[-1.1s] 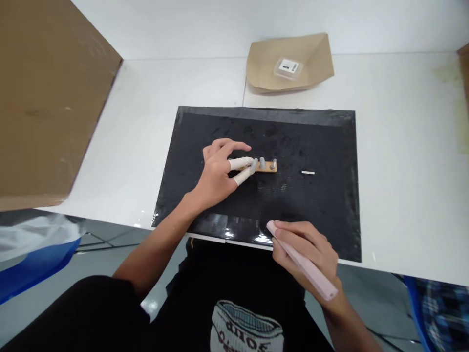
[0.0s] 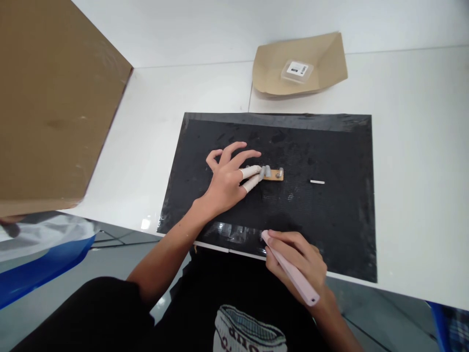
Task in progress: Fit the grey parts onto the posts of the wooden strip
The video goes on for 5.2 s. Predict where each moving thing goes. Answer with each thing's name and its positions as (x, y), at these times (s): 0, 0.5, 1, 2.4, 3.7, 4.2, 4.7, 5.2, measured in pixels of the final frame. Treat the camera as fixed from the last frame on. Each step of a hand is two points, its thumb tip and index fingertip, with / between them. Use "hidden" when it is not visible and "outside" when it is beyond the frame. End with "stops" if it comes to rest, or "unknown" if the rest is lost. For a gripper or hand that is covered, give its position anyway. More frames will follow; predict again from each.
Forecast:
left hand: (258, 171)/(259, 173) (256, 172)/(256, 174) (255, 173)/(259, 161) (247, 177)/(244, 172) (246, 177)/(243, 176) (247, 181)/(249, 159) (272, 178)/(266, 165) (270, 179)/(265, 171)

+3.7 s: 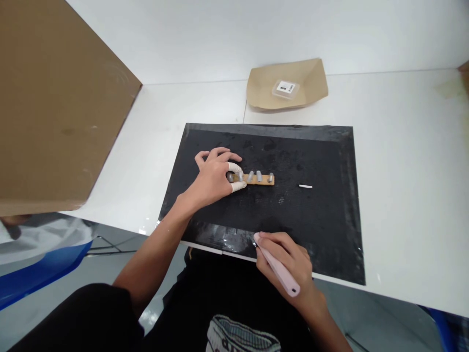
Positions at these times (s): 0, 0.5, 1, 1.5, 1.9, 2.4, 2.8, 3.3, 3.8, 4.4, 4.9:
left hand: (240, 182)/(237, 181) (241, 186)/(243, 165) (263, 182)/(258, 171) (261, 183)/(258, 176) (262, 182)/(256, 176) (264, 185)/(260, 171) (263, 183)/(263, 170) (260, 182)/(258, 179) (264, 184)/(257, 175) (263, 162)/(263, 161) (261, 167)/(263, 168)

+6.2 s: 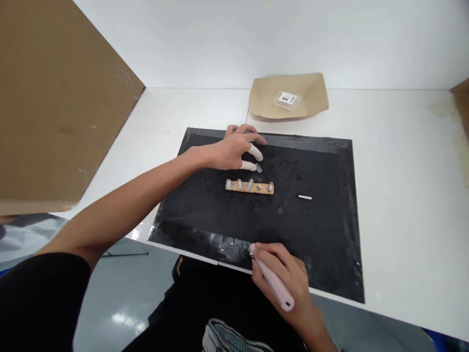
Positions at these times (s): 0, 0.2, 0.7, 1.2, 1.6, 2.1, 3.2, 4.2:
pink pen-shaped tool: (272, 279) (272, 278) (272, 278) (272, 277) (273, 278) (274, 278) (275, 279) (305, 265)
grey nail tip: (259, 168) (259, 167) (255, 165) (260, 170) (266, 188) (261, 186) stops
left hand: (254, 167)/(258, 165) (257, 168)/(255, 166) (257, 166)/(250, 166) (257, 166)/(250, 171) (241, 195)/(246, 210) (243, 191)/(255, 195) (252, 201)/(244, 169) (233, 197)/(231, 175)
right hand: (260, 257)/(252, 254) (260, 257)/(252, 254) (260, 258)/(252, 255) (259, 258)/(253, 256) (260, 260)/(254, 256) (259, 258)/(253, 255) (260, 258)/(254, 256) (278, 246)/(282, 239)

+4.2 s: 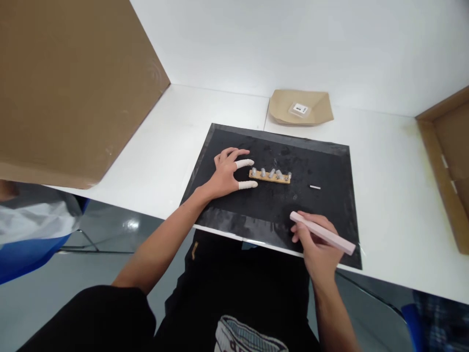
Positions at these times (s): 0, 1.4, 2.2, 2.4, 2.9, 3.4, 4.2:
pink pen-shaped tool: (322, 233) (369, 162) (382, 169) (381, 167) (376, 165) stops
left hand: (254, 184)/(253, 165) (252, 181)/(253, 165) (251, 175)/(252, 172) (251, 178)/(253, 169) (250, 175)/(251, 170) (248, 177)/(249, 164) (253, 176)/(253, 175)
right hand: (298, 220)/(301, 215) (345, 156)/(350, 152) (361, 161)/(383, 157) (358, 160)/(378, 157) (355, 160)/(371, 154) stops

